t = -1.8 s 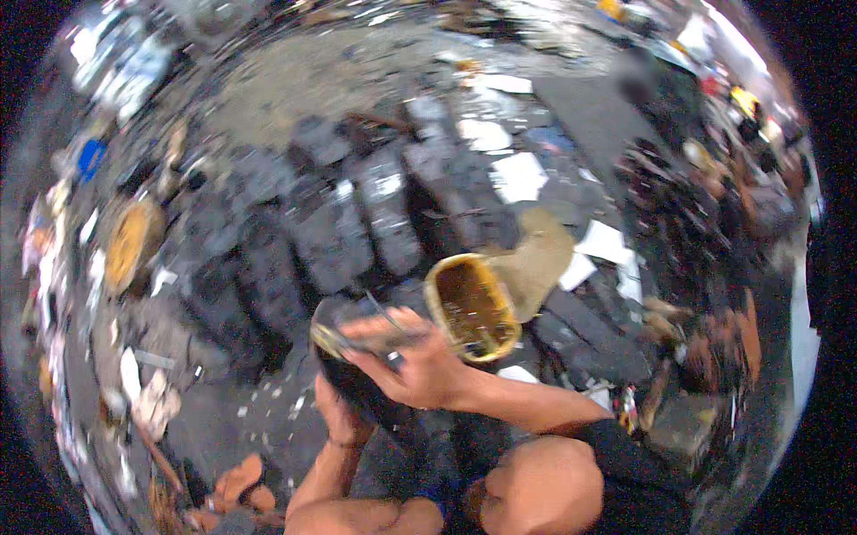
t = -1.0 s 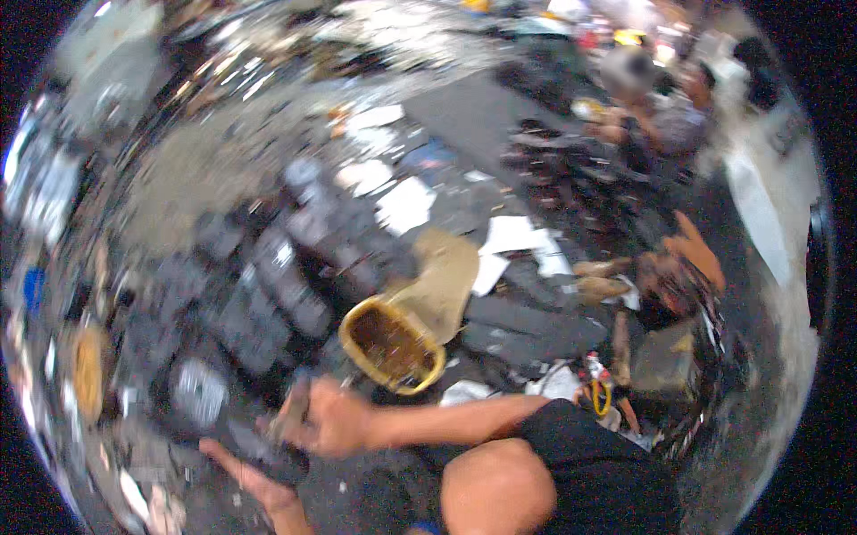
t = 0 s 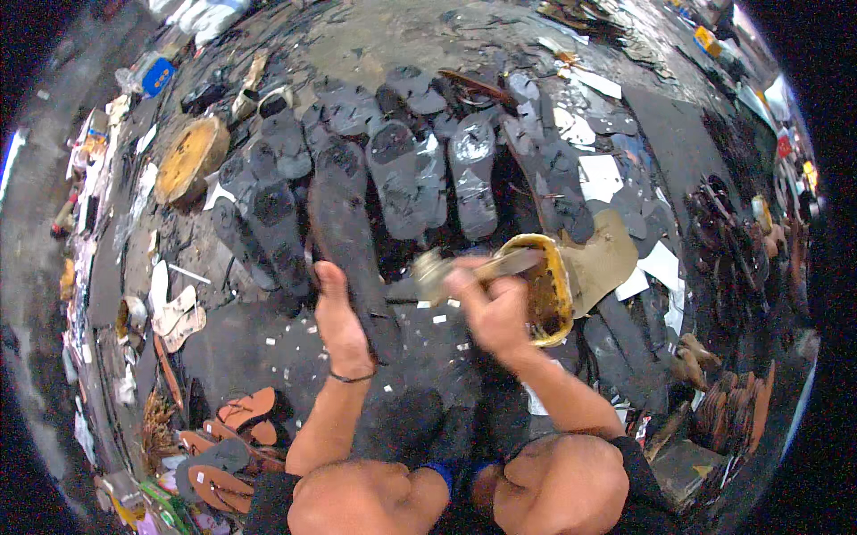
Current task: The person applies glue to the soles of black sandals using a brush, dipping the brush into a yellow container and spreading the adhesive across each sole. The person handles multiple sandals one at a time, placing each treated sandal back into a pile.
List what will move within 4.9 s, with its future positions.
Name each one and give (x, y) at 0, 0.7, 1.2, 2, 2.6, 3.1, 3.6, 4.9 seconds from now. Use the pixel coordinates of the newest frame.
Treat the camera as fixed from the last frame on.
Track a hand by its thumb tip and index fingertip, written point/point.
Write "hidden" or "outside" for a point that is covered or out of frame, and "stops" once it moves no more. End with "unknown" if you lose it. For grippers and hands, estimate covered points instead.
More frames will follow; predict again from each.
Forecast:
glue brush: (471, 270) (556, 316) (583, 270) (529, 325) (460, 274) (471, 257) (452, 295) (523, 284)
black-soled brown sandal: (351, 261) (390, 100) stops
black-soled brown sandal: (246, 408) (246, 408) (231, 414) (384, 365) (404, 337) (416, 329) (386, 359) (370, 211)
left hand: (321, 268)/(360, 261) (342, 107)/(367, 101) (272, 403)/(259, 385) (408, 380)/(386, 349) (368, 293)/(397, 284) (367, 297)/(395, 285) (343, 355)/(391, 344) (340, 229)/(365, 216)
right hand: (439, 285)/(439, 277) (545, 320)/(543, 313) (554, 276)/(562, 270) (515, 345)/(509, 334) (441, 286)/(441, 275) (437, 278)/(443, 263) (438, 305)/(431, 297) (509, 293)/(505, 282)

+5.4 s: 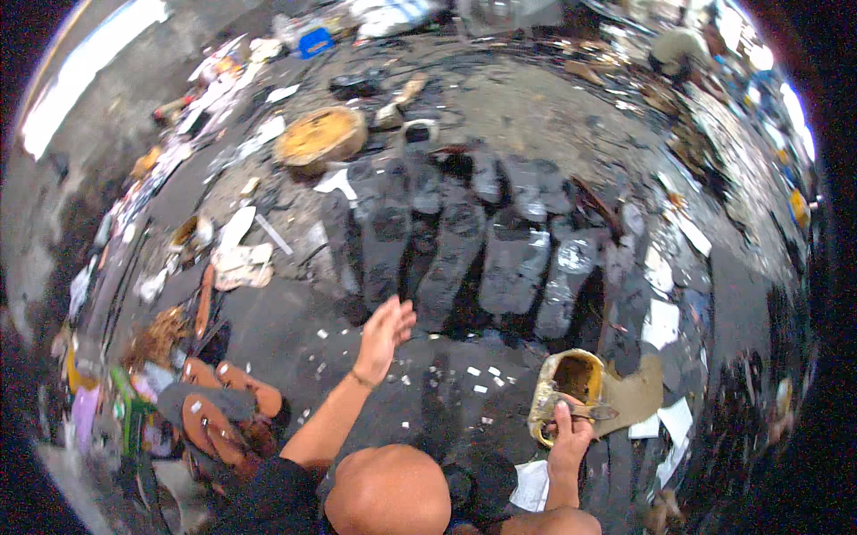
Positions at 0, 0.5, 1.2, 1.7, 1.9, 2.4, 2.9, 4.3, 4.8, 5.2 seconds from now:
glue brush: (576, 408) (582, 369) hidden hidden hidden (568, 376) (570, 428) (449, 370) (482, 353) (476, 348)
black-soled brown sandal: (205, 300) (205, 300) (211, 298) (209, 294) (217, 282) (343, 379) (362, 371) (415, 380) (410, 361) (402, 383)
left hand: (396, 309)/(399, 298) (268, 326)/(262, 312) (229, 336)/(212, 303) (221, 320)/(212, 290) (221, 303)/(215, 278) (331, 399)/(339, 366) (352, 378)/(369, 352) (405, 355)/(430, 352) (399, 353)/(422, 351) (360, 361)/(411, 373)
right hand: (560, 404)/(559, 396) (575, 365)/(573, 362) (628, 403)/(637, 407) (602, 445)/(607, 446) (588, 450)/(593, 447) (553, 377)/(568, 375) (550, 442)/(567, 439) (451, 360)/(459, 351) (452, 354)/(454, 347) (456, 362)/(455, 353)

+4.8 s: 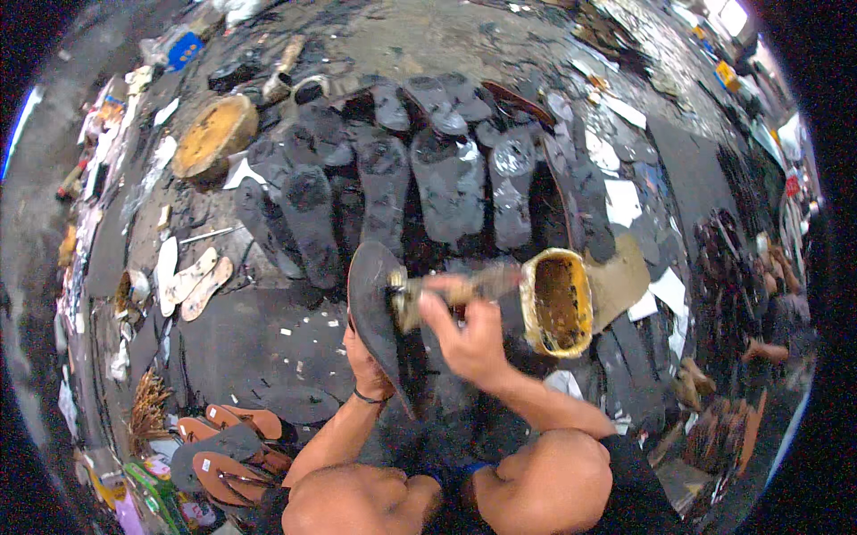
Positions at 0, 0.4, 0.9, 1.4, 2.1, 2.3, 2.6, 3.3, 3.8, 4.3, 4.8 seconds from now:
glue brush: (453, 289) (444, 285) (447, 286) (402, 350) (574, 280) (610, 281) (594, 320) (545, 313) (488, 266) (496, 290) (463, 283)
black-soled brown sandal: (380, 325) (386, 351) (373, 282) (370, 280) hidden hidden hidden (237, 168) stops
black-soled brown sandal: (234, 479) (234, 479) (234, 479) (234, 479) (234, 479) (228, 482) (227, 467) (424, 340) (433, 341) (408, 390) (345, 266)
left hand: (366, 322)/(389, 309) (330, 346)/(387, 336) (323, 277)/(408, 276) (329, 276)/(378, 272) (352, 386)/(325, 366) (287, 468)/(265, 469) (248, 483)/(242, 482) (440, 347)/(438, 327) (378, 293)/(412, 287) (366, 350)/(408, 349) (313, 274)/(371, 268)
right hand: (421, 301)/(420, 293) (428, 308)/(424, 299) (422, 296)/(418, 286) (397, 361)/(393, 345) (562, 290)/(575, 285) (578, 287)/(583, 282) (579, 336)/(594, 331) (529, 324)/(529, 309) (449, 298)/(455, 279) (478, 298)/(466, 290) (434, 299)/(440, 286)

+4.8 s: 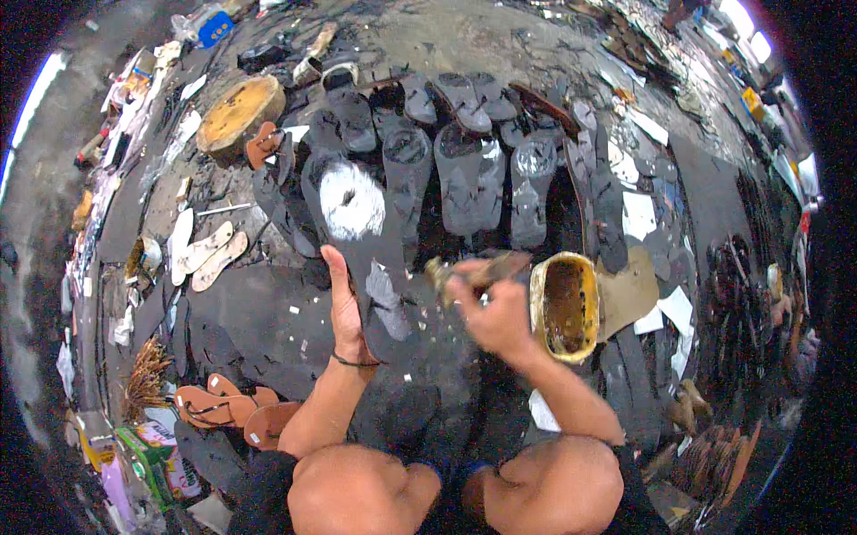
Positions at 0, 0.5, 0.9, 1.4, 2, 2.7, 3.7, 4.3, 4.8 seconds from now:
glue brush: (475, 274) (474, 273) (501, 284) (587, 299) (584, 349) (544, 304) (542, 260) (471, 283) (416, 332)
black-soled brown sandal: (362, 247) (367, 253) (350, 180) (308, 136) stops
black-soled brown sandal: (273, 424) (273, 424) (273, 424) (306, 421) (379, 331) (432, 353) (402, 375) (401, 246) (392, 254)
left hand: (329, 252)/(387, 251) (321, 250)/(388, 255) (323, 192)/(351, 179) (312, 393)/(312, 361) (380, 350)/(370, 331) (427, 311)/(442, 306) (372, 355)/(406, 362) (362, 264)/(411, 262) (366, 258)/(413, 258)
right hand: (446, 287)/(453, 276) (450, 284)/(454, 275) (469, 295)/(469, 281) (575, 302)/(583, 290) (571, 359)/(580, 352) (518, 314)/(524, 295) (514, 267)/(507, 255) (428, 303)/(428, 285) (405, 340)/(405, 327)

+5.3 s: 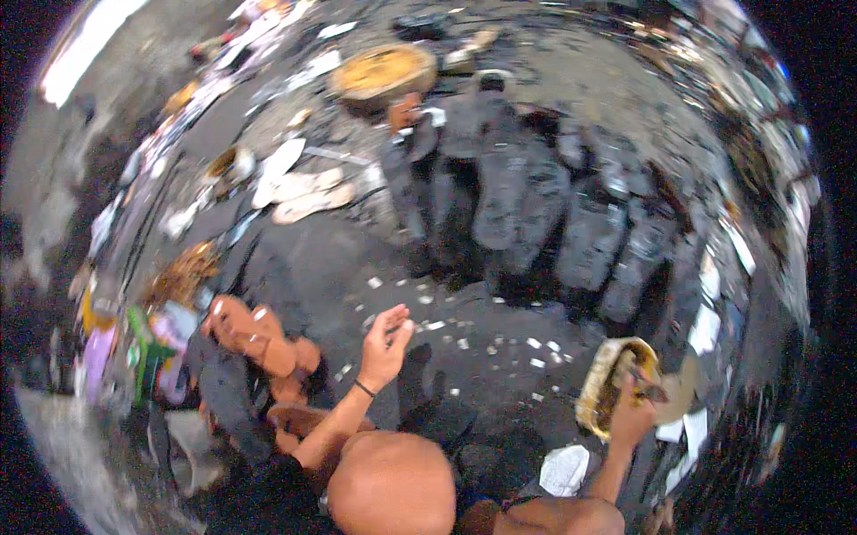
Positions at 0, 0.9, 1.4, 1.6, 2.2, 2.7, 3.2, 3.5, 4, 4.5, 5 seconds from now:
glue brush: (640, 384) (590, 450) (577, 332) (556, 346) (615, 343) (580, 337) (595, 330) (591, 359) (674, 266) (631, 372) (600, 454)
black-soled brown sandal: (249, 336) (441, 378) (506, 365) (507, 371) (465, 391) (519, 283) (500, 271) (480, 264) (670, 196) (660, 189) (660, 189)
black-soled brown sandal: (287, 340) (287, 340) (287, 340) (287, 340) (287, 340) (287, 340) (287, 340) (287, 340) (265, 334) (380, 286) (529, 363)
left hand: (407, 324)/(402, 308) (453, 417)/(453, 377) (490, 307)/(513, 312) (492, 302)/(514, 314) (440, 341)/(475, 364) (490, 266)/(531, 301) (481, 264)/(521, 295) (449, 251)/(501, 266) (303, 362)/(298, 330) (335, 349)/(342, 309) (466, 410)/(478, 371)
right hand: (630, 375)/(635, 375) (584, 456)/(586, 447) (549, 334)/(557, 323) (532, 356)/(541, 339) (604, 343)/(596, 328) (543, 340)/(545, 326) (553, 332)/(558, 319) (555, 351)/(552, 345) (673, 252)/(666, 255) (622, 372)/(628, 369) (589, 459)/(597, 463)

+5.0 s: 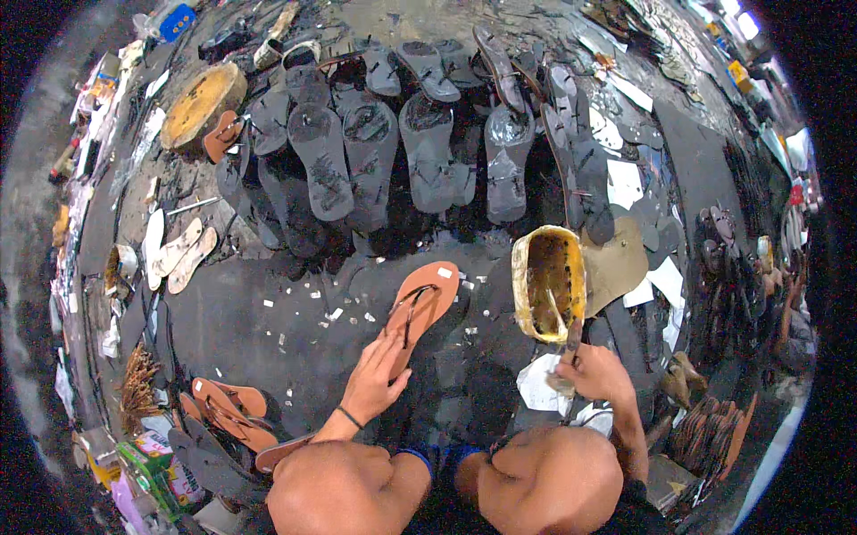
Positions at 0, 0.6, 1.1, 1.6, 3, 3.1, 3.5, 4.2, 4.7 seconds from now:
glue brush: (570, 354) (606, 339) (497, 253) (502, 254) (447, 275) (390, 337) (442, 261) (565, 235) (569, 306)
black-soled brown sandal: (415, 316) (469, 266) (432, 300) (430, 294) (374, 233) (381, 232) (386, 158) (452, 71) (452, 71)
left hand: (410, 376)/(397, 336) (505, 273)/(490, 233) (391, 262)/(420, 252) (385, 266)/(414, 250) (339, 246)/(391, 249) (355, 242)/(408, 255) (358, 224)/(379, 211) (256, 418)/(244, 393) (397, 326)/(395, 291)
right hand: (561, 365)/(574, 363) (597, 344)/(594, 329) (466, 264)/(472, 249) (474, 260)/(472, 249) (420, 290)/(420, 276) (388, 371)/(377, 350) (430, 263)/(427, 265) (551, 240)/(561, 241) (564, 322)/(580, 317)

